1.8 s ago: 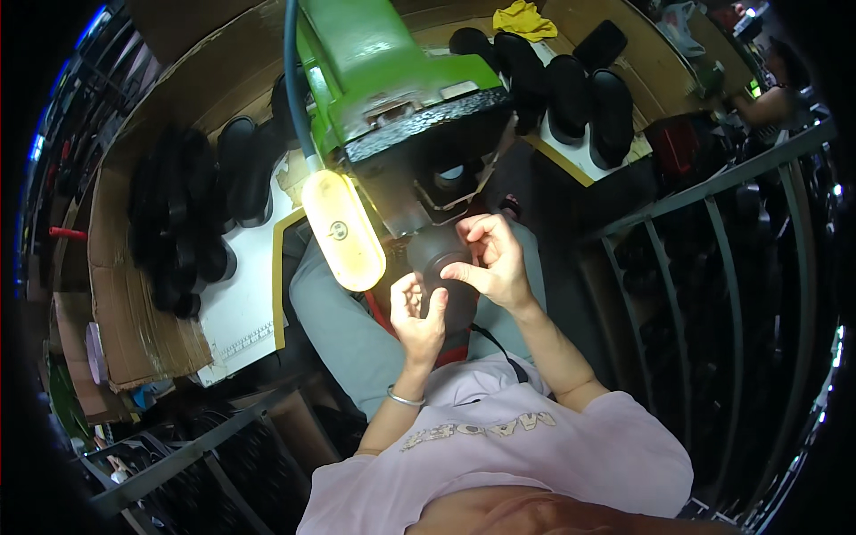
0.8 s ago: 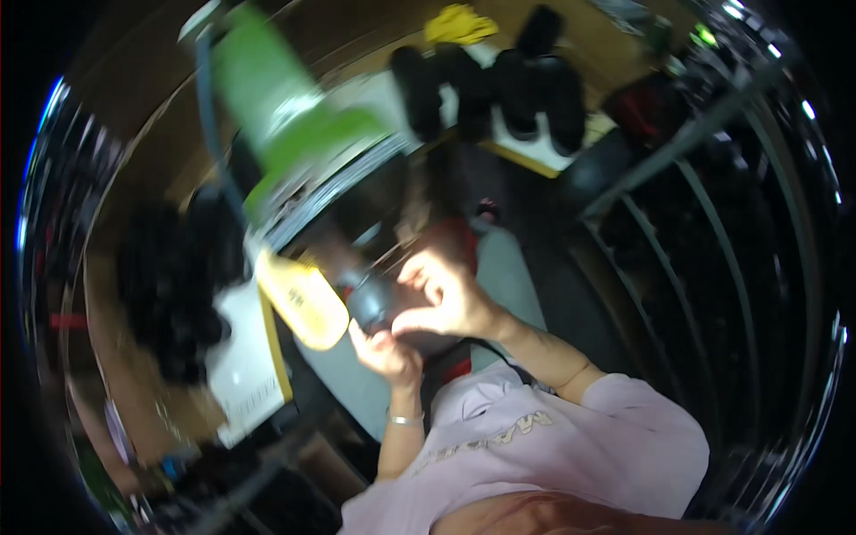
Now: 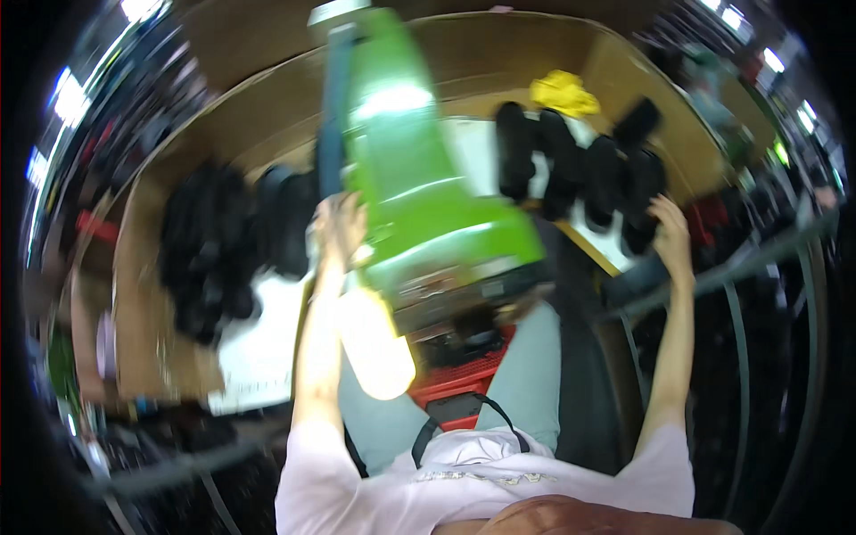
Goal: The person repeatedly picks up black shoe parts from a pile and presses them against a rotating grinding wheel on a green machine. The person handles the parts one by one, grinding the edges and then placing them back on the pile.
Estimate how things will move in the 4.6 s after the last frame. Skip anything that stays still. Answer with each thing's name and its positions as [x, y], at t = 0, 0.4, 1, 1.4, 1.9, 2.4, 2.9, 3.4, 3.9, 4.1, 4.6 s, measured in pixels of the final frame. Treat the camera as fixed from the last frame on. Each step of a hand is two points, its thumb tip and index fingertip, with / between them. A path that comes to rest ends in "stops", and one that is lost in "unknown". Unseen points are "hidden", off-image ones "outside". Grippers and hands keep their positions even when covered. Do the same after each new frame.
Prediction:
black shoe sole: [643, 198] [638, 198] [634, 217] stops
black shoe sole: [329, 167] [312, 171] [324, 383] [444, 378] [470, 368] [503, 350] [510, 334] [473, 349] [417, 370] [401, 378] [423, 365]
left hand: [358, 216]/[348, 205] [324, 223]/[326, 214] [320, 402]/[316, 396] [418, 403]/[399, 363] [472, 347]/[466, 331] [468, 363]/[451, 341] [475, 367]/[460, 337] [434, 365]/[415, 327] [376, 376]/[366, 345] [359, 385]/[349, 359] [388, 374]/[369, 350]
right hand: [666, 227]/[654, 212] [665, 237]/[653, 199] [460, 363]/[456, 320] [525, 350]/[525, 328] [474, 409]/[470, 397] [573, 339]/[581, 313] [590, 295]/[599, 262] [560, 285]/[565, 249] [514, 318]/[528, 283] [493, 330]/[506, 291] [519, 312]/[528, 277]

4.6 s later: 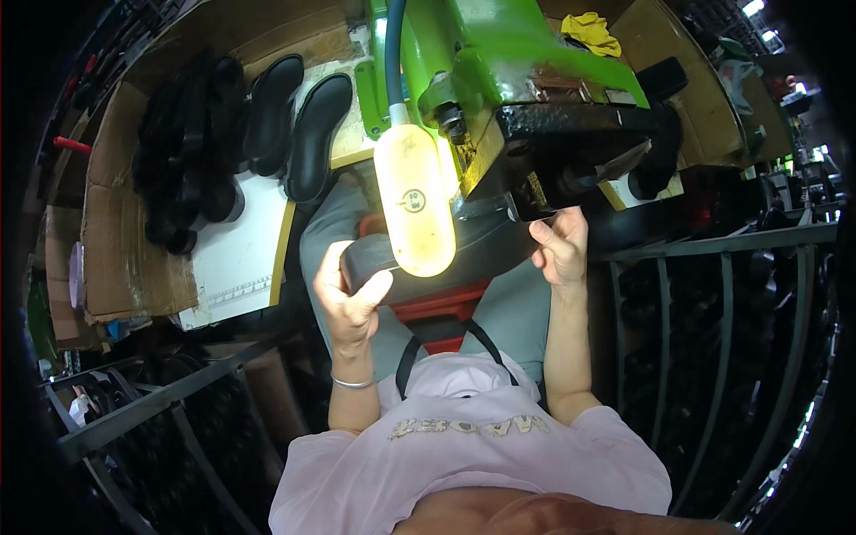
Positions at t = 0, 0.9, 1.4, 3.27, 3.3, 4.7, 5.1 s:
black shoe sole: [448, 250] [436, 261] [454, 246] [442, 273] [444, 273] [505, 240] [514, 245]
left hand: [388, 273]/[366, 244] [365, 264]/[342, 243] [475, 262]/[438, 237] [437, 275]/[428, 253] [444, 273]/[435, 247] [477, 247]/[468, 230] [471, 246]/[461, 230]
right hand: [532, 222]/[543, 189] [521, 225]/[530, 195] [521, 226]/[532, 201] [455, 252]/[466, 225] [456, 252]/[467, 225] [566, 247]/[566, 221] [584, 246]/[589, 225]

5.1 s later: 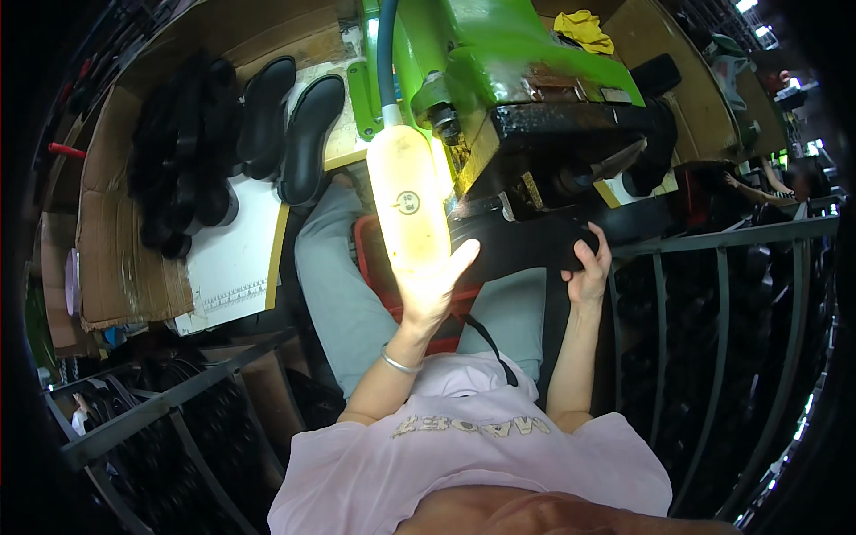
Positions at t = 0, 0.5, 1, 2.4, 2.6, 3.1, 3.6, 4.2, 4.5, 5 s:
black shoe sole: [508, 243] [489, 245] [502, 235] [428, 268] [442, 270] [443, 270] [447, 274] [747, 236] [642, 106] [634, 95]
black shoe sole: [309, 138] [309, 138] [309, 138] [309, 138] [309, 138] [309, 138] [309, 138] [309, 138] [305, 126] [459, 284]
left hand: [465, 246]/[454, 230] [434, 259]/[417, 231] [468, 244]/[444, 220] [384, 263]/[366, 258] [393, 272]/[376, 271] [423, 268]/[396, 248] [447, 278]/[421, 252] [324, 213]/[293, 181] [303, 206]/[284, 180] [453, 286]/[434, 257]
right hand: [579, 243]/[584, 222] [565, 219]/[574, 188] [566, 222]/[583, 183] [464, 259]/[501, 210] [468, 258]/[510, 207] [447, 264]/[492, 212] [458, 274]/[502, 225] [634, 230]/[691, 213] [618, 146]/[624, 128] [476, 322]/[474, 303]

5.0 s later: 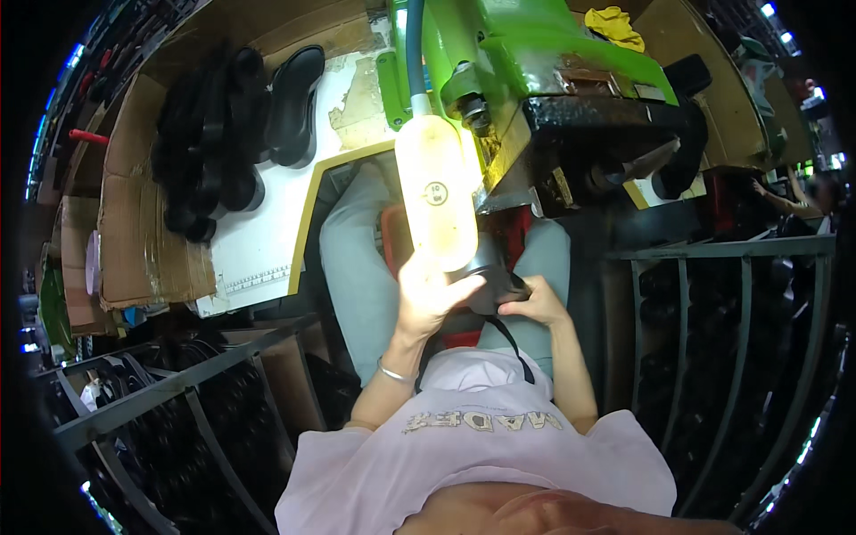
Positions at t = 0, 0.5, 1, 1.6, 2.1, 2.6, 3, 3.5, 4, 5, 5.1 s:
black shoe sole: [665, 92] [653, 79] [653, 79] [653, 79] [653, 79] [653, 79] [653, 79] [653, 79] [653, 79] hidden hidden
black shoe sole: [484, 277] [517, 263] [546, 229] [485, 241] [498, 233] [436, 260] [474, 239] [459, 253] [499, 242] [516, 231] [511, 231]
left hand: [478, 279]/[460, 248] [494, 266]/[486, 244] [496, 262]/[478, 228] [417, 274]/[396, 242] [440, 272]/[414, 243] [359, 290]/[344, 262] [492, 257]/[458, 230] [442, 255]/[425, 240] [495, 250]/[488, 237] [466, 252]/[452, 227] [456, 255]/[443, 233]
right hand: [500, 316]/[498, 296] [531, 316]/[531, 283] [620, 189]/[622, 167] [567, 213]/[577, 189] [580, 204]/[591, 180] [507, 230]/[516, 194] [536, 221]/[546, 203] [485, 240]/[496, 216] [492, 264]/[502, 230] [595, 214]/[600, 191] [588, 213]/[595, 190]

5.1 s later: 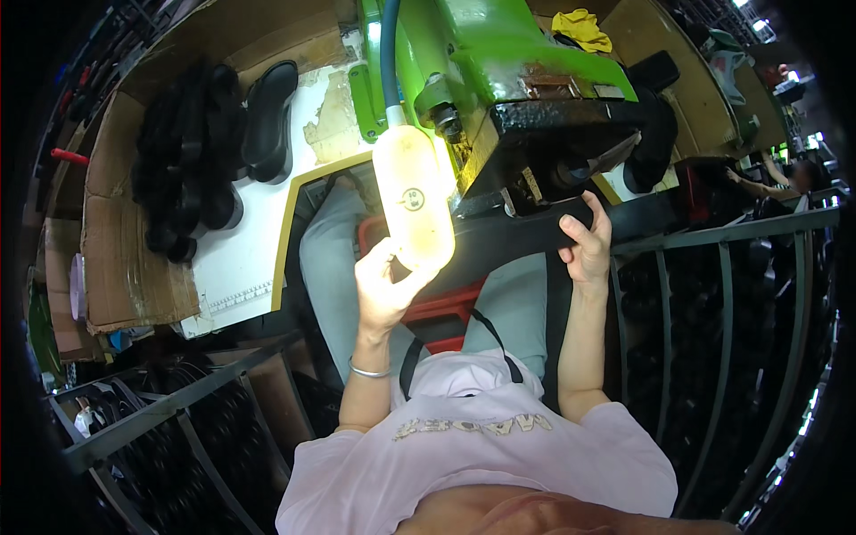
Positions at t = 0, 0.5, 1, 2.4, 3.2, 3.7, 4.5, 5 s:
black shoe sole: [488, 237] [513, 234] [504, 238] [504, 255] [476, 244] [469, 243] [428, 283] [451, 264]
left hand: [435, 262]/[421, 242] [466, 253]/[456, 243] [441, 255]/[429, 231] [411, 253]/[413, 247] [425, 248]/[410, 240] [451, 251]/[427, 229] [428, 292]/[407, 275] [439, 273]/[423, 251]
right hand: [563, 215]/[568, 192] [585, 224]/[591, 192] [582, 228]/[582, 197] [582, 254]/[591, 203] [538, 226]/[548, 186] [516, 236]/[533, 197] [445, 274]/[483, 222] [476, 258]/[510, 221]

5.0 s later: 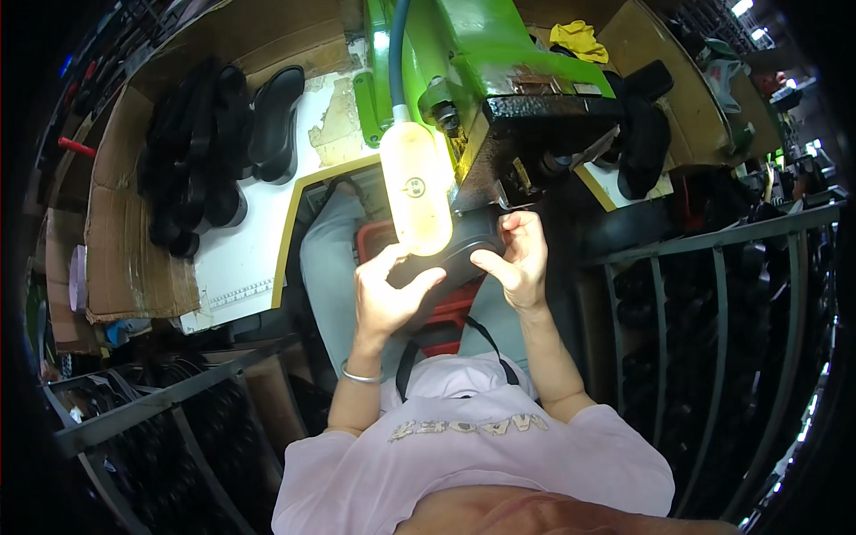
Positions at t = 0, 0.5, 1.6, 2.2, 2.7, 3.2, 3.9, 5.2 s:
black shoe sole: [448, 261] [451, 259] [471, 256] [626, 109] [615, 105] [615, 105] [615, 105] hidden
black shoe sole: [274, 118] [274, 118] [274, 118] [274, 118] [276, 144] [302, 191] [497, 271] [507, 240]
left hand: [437, 272]/[421, 250] [442, 292]/[417, 272] [429, 289]/[414, 249] [294, 168]/[283, 144] [280, 200]/[270, 189] [275, 250]/[267, 260] [497, 271]/[487, 243] [456, 279]/[434, 247]
right hand: [472, 257]/[505, 222] [448, 276]/[480, 226] [462, 276]/[482, 229] [615, 139]/[627, 125] [535, 219]/[541, 201] [465, 255]/[471, 219] [522, 315]/[514, 289] [585, 194]/[585, 174]

